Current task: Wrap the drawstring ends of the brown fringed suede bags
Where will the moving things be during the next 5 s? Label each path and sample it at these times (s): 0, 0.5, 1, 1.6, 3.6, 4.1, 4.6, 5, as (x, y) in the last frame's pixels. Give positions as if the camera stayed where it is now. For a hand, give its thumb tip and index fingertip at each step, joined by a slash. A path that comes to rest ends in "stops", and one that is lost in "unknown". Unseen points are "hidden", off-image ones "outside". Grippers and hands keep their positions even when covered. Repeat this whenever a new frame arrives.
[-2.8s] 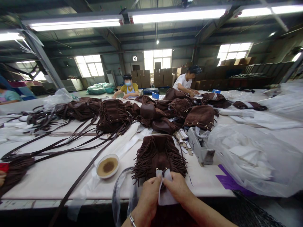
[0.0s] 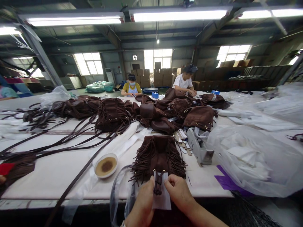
white tissue paper sheet: (161, 192) (161, 193) (161, 195) (163, 192) hidden hidden hidden (157, 184)
right hand: (165, 180)/(168, 188) (159, 181)/(160, 186) (159, 184)/(158, 186) (167, 187)/(164, 189) (205, 140)/(205, 144) (211, 147)/(212, 151) (208, 163)/(209, 167) (159, 182)/(160, 188)

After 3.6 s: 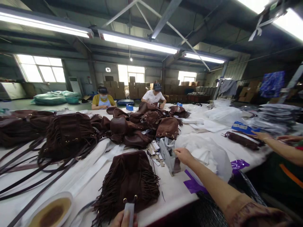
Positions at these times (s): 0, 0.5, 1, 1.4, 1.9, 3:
white tissue paper sheet: hidden hidden hidden (126, 220) (126, 217) outside
right hand: (173, 151)/(173, 154) (178, 157)/(180, 160) (177, 173)/(178, 177) (128, 216)/(131, 223) (131, 210)/(133, 215) (131, 212)/(136, 217)

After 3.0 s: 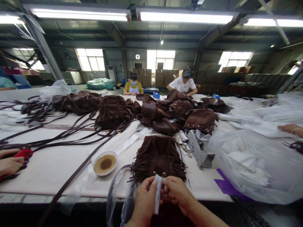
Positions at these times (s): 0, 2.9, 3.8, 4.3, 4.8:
white tissue paper sheet: (158, 192) hidden (156, 186) (156, 190) (160, 192)
right hand: (160, 181)/(164, 186) (203, 173)/(204, 178) (155, 194)/(159, 202) (157, 195)/(160, 195) (159, 195)/(164, 202)

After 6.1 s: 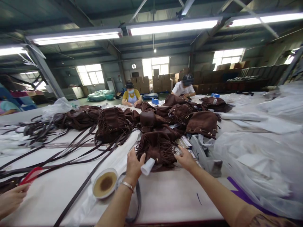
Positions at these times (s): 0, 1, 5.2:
tissue-sleeved bag strap: (135, 202) outside outside
left hand: (144, 155)/(137, 148) (122, 194)/(124, 189) outside
right hand: (177, 155)/(177, 146) outside outside

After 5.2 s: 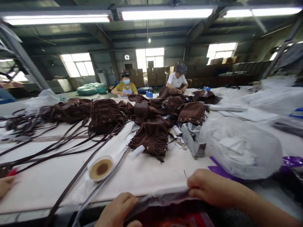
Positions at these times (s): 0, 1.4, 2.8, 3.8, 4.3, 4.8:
tissue-sleeved bag strap: (159, 199) (166, 192) (167, 177) (166, 174) (174, 177) (152, 185)
left hand: (142, 222)/(142, 206) (170, 193)/(170, 201) (169, 191)/(163, 174) (167, 185)/(170, 188) (167, 192)/(167, 190) unknown
right hand: (186, 195)/(190, 198) (173, 193)/(172, 193) (166, 182)/(171, 190) (167, 177)/(174, 188) (174, 166)/(179, 175) (177, 165)/(178, 169)

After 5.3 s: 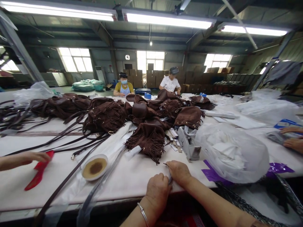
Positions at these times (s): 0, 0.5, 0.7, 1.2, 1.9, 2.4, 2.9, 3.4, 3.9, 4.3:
tissue-sleeved bag strap: (169, 180) (165, 177) (166, 176) (167, 172) (164, 170) (164, 170) (162, 173) (160, 171) stops
left hand: (166, 185)/(166, 184) (157, 177)/(158, 179) (162, 179)/(162, 180) (164, 174)/(165, 174) (163, 176)/(163, 173) (162, 176)/(162, 175) (159, 180)/(160, 177) (156, 182)/(158, 176) (157, 183)/(157, 178) (156, 181)/(157, 179)
right hand: (170, 165)/(168, 167) (169, 174)/(169, 176) (167, 175)/(169, 175) (169, 169)/(164, 166) (169, 174)/(169, 177) (165, 174)/(165, 176) (165, 177)/(164, 179) (162, 179)/(161, 180) stops

